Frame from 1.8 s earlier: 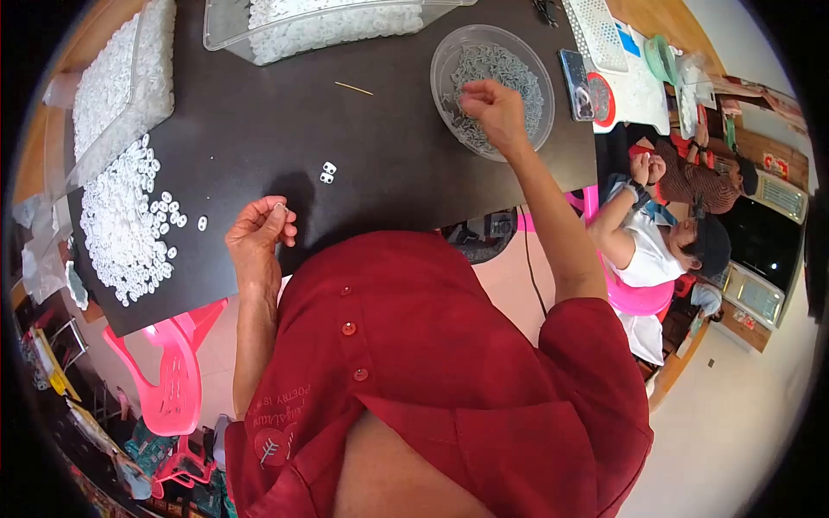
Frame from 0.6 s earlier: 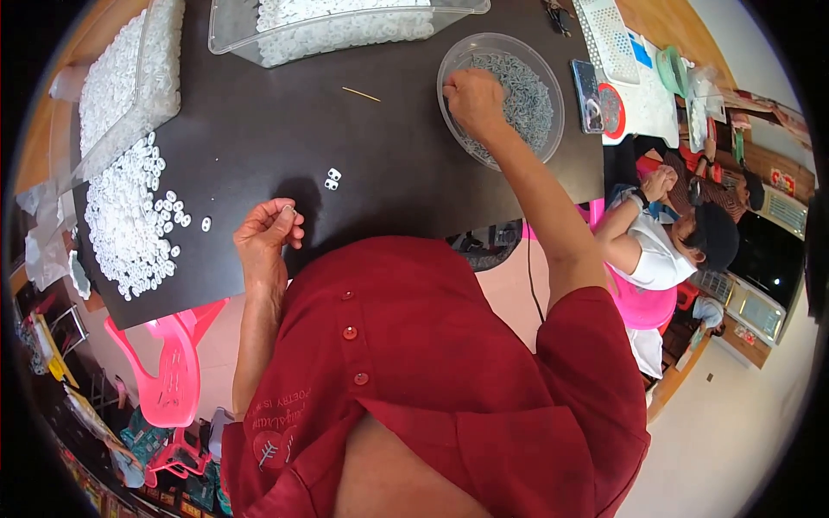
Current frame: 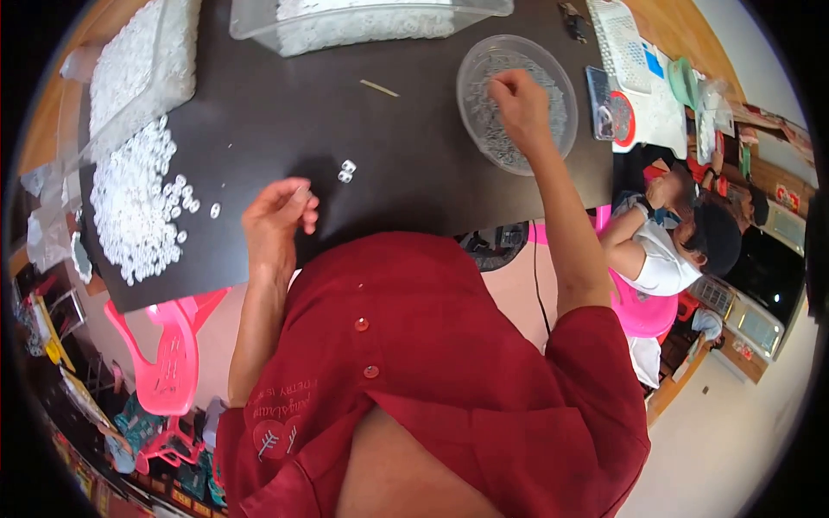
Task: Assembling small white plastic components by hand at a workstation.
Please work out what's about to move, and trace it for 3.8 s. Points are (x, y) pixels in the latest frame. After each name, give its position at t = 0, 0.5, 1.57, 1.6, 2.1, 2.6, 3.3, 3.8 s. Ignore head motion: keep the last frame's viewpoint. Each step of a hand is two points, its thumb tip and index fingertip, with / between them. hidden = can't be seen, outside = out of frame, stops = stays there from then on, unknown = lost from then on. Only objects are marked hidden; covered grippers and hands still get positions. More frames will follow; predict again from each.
small white plastic housing: (303, 190) (310, 182) (289, 194) (290, 195) (290, 193) (285, 205) (250, 214) (227, 220)
white oval two-hole plastic piece: (215, 210) (215, 210) (215, 210) (215, 210) (215, 210) (215, 210) (219, 205) (253, 215)
tiny metal spring: hidden (325, 180) (303, 188) (303, 188) (296, 191) hidden hidden (232, 215)
left hand: (301, 189)/(304, 184) (311, 185)/(312, 171) (293, 197)/(295, 189) (294, 197)/(296, 189) (292, 197)/(292, 186) (287, 208)/(291, 200) unknown
right hand: (496, 86)/(500, 84) (334, 176)/(329, 164) (309, 187)/(305, 173) (309, 187)/(305, 173) (301, 188)/(297, 178) (297, 194)/(291, 187) (230, 194)/(218, 195) (263, 218)/(253, 207)

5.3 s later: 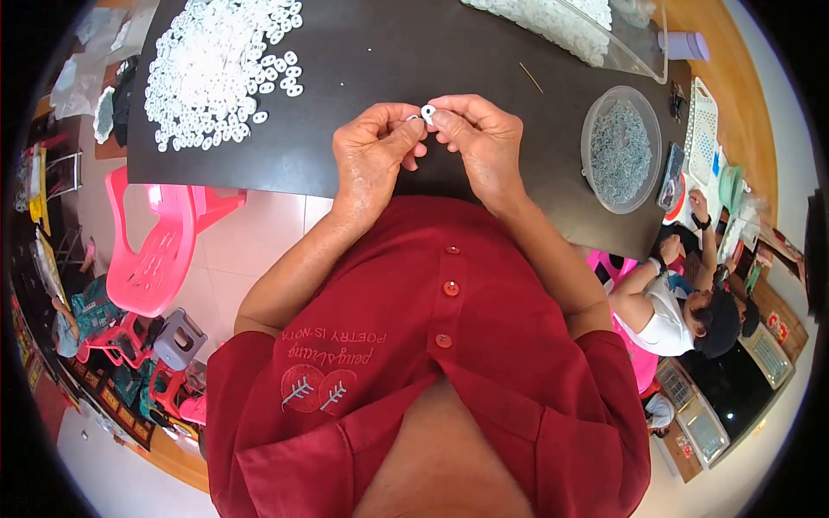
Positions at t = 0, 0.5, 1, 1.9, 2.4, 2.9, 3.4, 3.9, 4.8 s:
small white plastic housing: (413, 119) (414, 123) (421, 125) (421, 121) (421, 116) (420, 110) (418, 105) (420, 102) hidden
white oval two-hole plastic piece: (429, 114) (423, 118) (424, 118) (422, 115) (422, 110) (422, 105) (420, 101) (422, 96) hidden
left hand: (418, 120)/(422, 116) (416, 128)/(416, 106) (417, 120)/(419, 106) (411, 116)/(415, 104) (411, 112)/(417, 99) (408, 107)/(415, 99) (405, 99)/(411, 96) (397, 100)/(414, 89) (470, 140)/(469, 127)
right hand: (436, 113)/(431, 105) (437, 119)/(430, 107) (437, 122)/(428, 108) (422, 131)/(425, 107) (421, 128)/(425, 108) (426, 118)/(427, 97) (417, 112)/(427, 92) (423, 108)/(426, 94) (502, 135)/(504, 126)

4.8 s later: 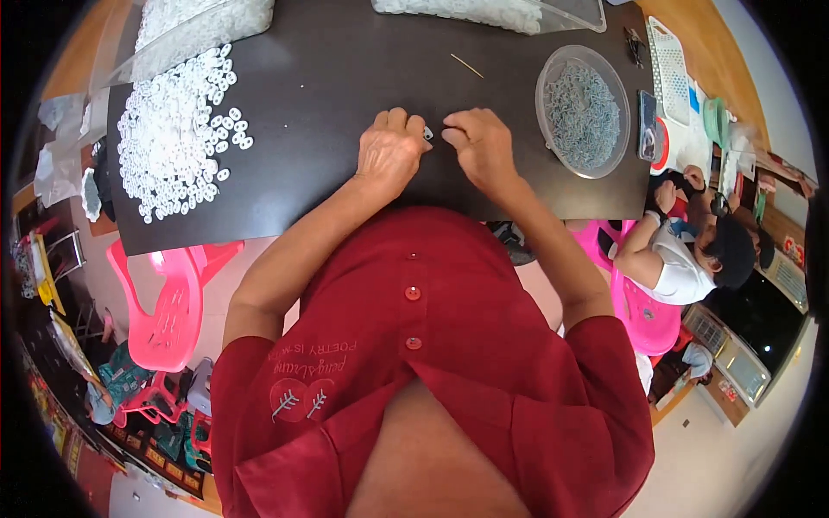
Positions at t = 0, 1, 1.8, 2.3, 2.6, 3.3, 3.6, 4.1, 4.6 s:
small white plastic housing: (427, 133) (397, 133) (284, 180) (302, 165) (309, 166) (327, 166) (337, 161) (340, 149) (343, 146)
left hand: (422, 143)/(417, 131) (399, 139)/(396, 125) (286, 182)/(287, 173) (301, 164)/(305, 161) (310, 163)/(314, 162) (328, 163)/(330, 163) (337, 159)/(339, 159) (342, 149)/(345, 147) (343, 146)/(348, 141)
right hand: (451, 130)/(450, 121) (409, 133)/(408, 124) (333, 147)/(329, 142) (480, 104)/(480, 100) (555, 111)/(556, 104) (556, 103)/(557, 96) (546, 103)/(549, 103) (564, 98)/(567, 95) (374, 143)/(371, 135)

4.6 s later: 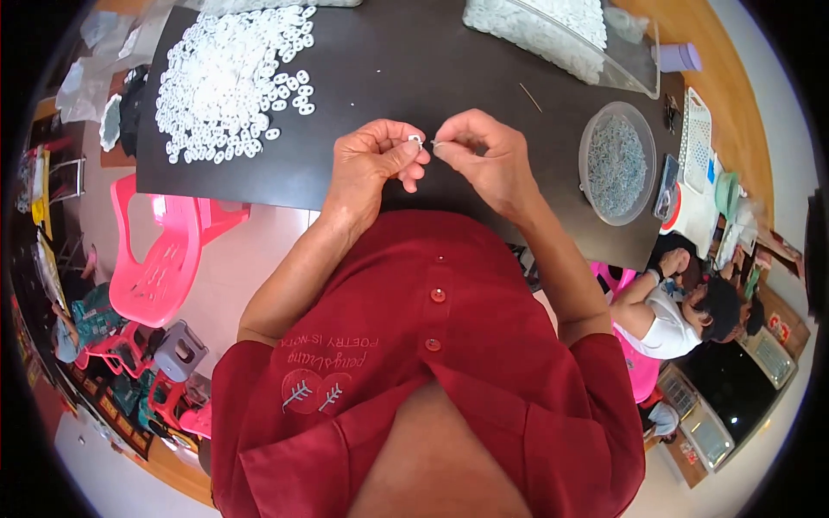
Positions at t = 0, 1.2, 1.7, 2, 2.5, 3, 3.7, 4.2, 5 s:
small white plastic housing: (414, 141) (411, 151) (388, 152) (378, 154) (312, 170) (299, 165) (365, 135) (376, 134) (390, 136)
white oval two-hole plastic piece: (307, 109) (307, 109) (307, 109) (307, 109) (307, 109) (326, 120) (387, 123) (391, 124) (389, 131)
tiny metal spring: (434, 142) (418, 152) (396, 154) (384, 155) (320, 165) (306, 159) (376, 131) (385, 134) hidden
left hand: (415, 141)/(420, 138) (412, 155)/(417, 157) (387, 152)/(395, 151) (376, 153)/(383, 152) (309, 170)/(314, 166) (296, 164)/(302, 160) (364, 135)/(369, 129) (375, 134)/(379, 129) (383, 134)/(387, 123)
right hand: (444, 147)/(444, 139) (423, 150)/(421, 138) (403, 146)/(401, 142) (389, 147)/(385, 146) (333, 113)/(330, 105) (333, 120)/(333, 114) (396, 121)/(388, 116) (400, 124)/(392, 117) (405, 136)/(393, 121)

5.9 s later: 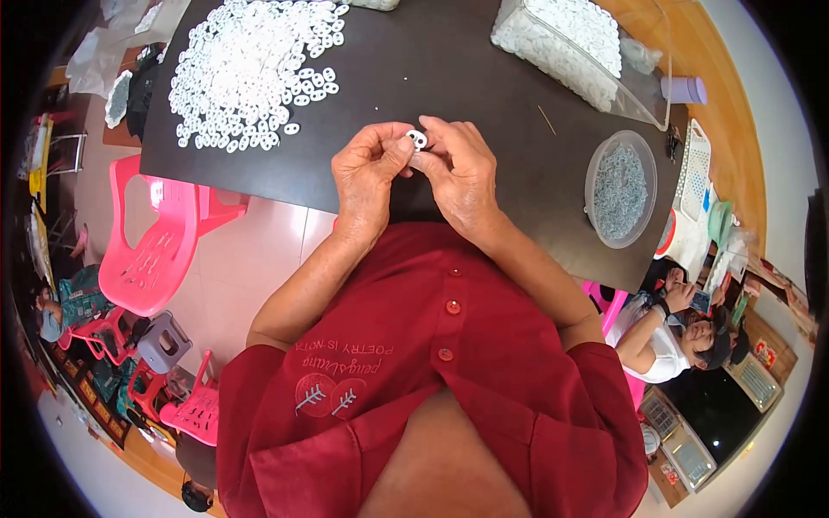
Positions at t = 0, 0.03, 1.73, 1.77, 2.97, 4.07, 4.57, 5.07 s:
small white plastic housing: (416, 144) (416, 144) (412, 138) (412, 138) (409, 162) stops
white oval two-hole plastic piece: (417, 139) (417, 139) (412, 134) (412, 134) (409, 157) stops
left hand: (410, 139)/(410, 129) (410, 140)/(410, 129) (398, 133)/(405, 125) (398, 132)/(404, 125) (411, 169)/(413, 145) (405, 174)/(409, 146) stops
right hand: (417, 151)/(421, 128) (418, 151)/(422, 128) (412, 150)/(417, 126) (412, 148)/(418, 126) (426, 151)/(421, 155) (419, 153)/(412, 153) stops

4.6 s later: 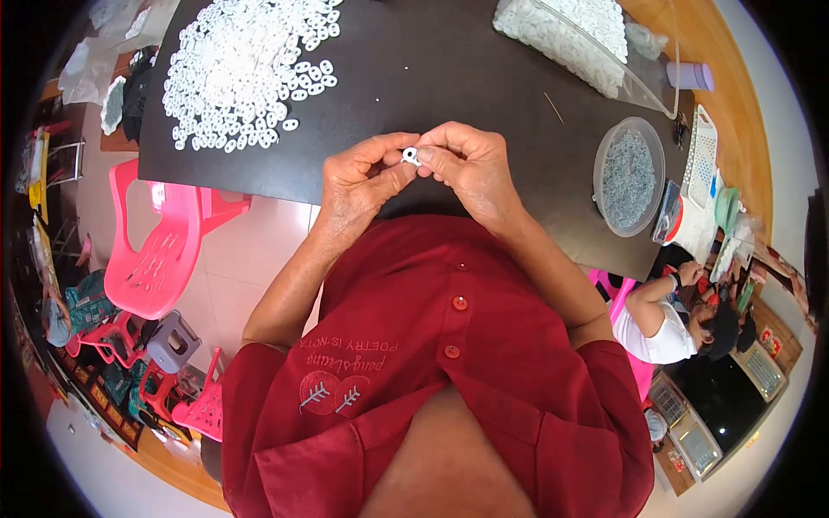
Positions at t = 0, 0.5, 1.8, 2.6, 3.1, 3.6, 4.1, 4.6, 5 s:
white oval two-hole plastic piece: (411, 155) (411, 154) (460, 131) (460, 131) (461, 129) (452, 129) (452, 129) (448, 126) hidden
left hand: (412, 168)/(413, 139) (410, 167)/(410, 137) (407, 149)/(411, 143) (427, 142)/(422, 136) (457, 138)/(450, 123) (453, 133)/(450, 134) (452, 132)/(450, 137) (446, 130)/(440, 133) (434, 126)/(426, 121)
right hand: (421, 149)/(416, 150) (423, 148)/(414, 148) (476, 122)/(469, 114) (545, 131)/(548, 125) (502, 139)/(507, 131) (491, 137)/(490, 130) (460, 136)/(456, 131) (464, 134)/(460, 132) (476, 133)/(471, 134)

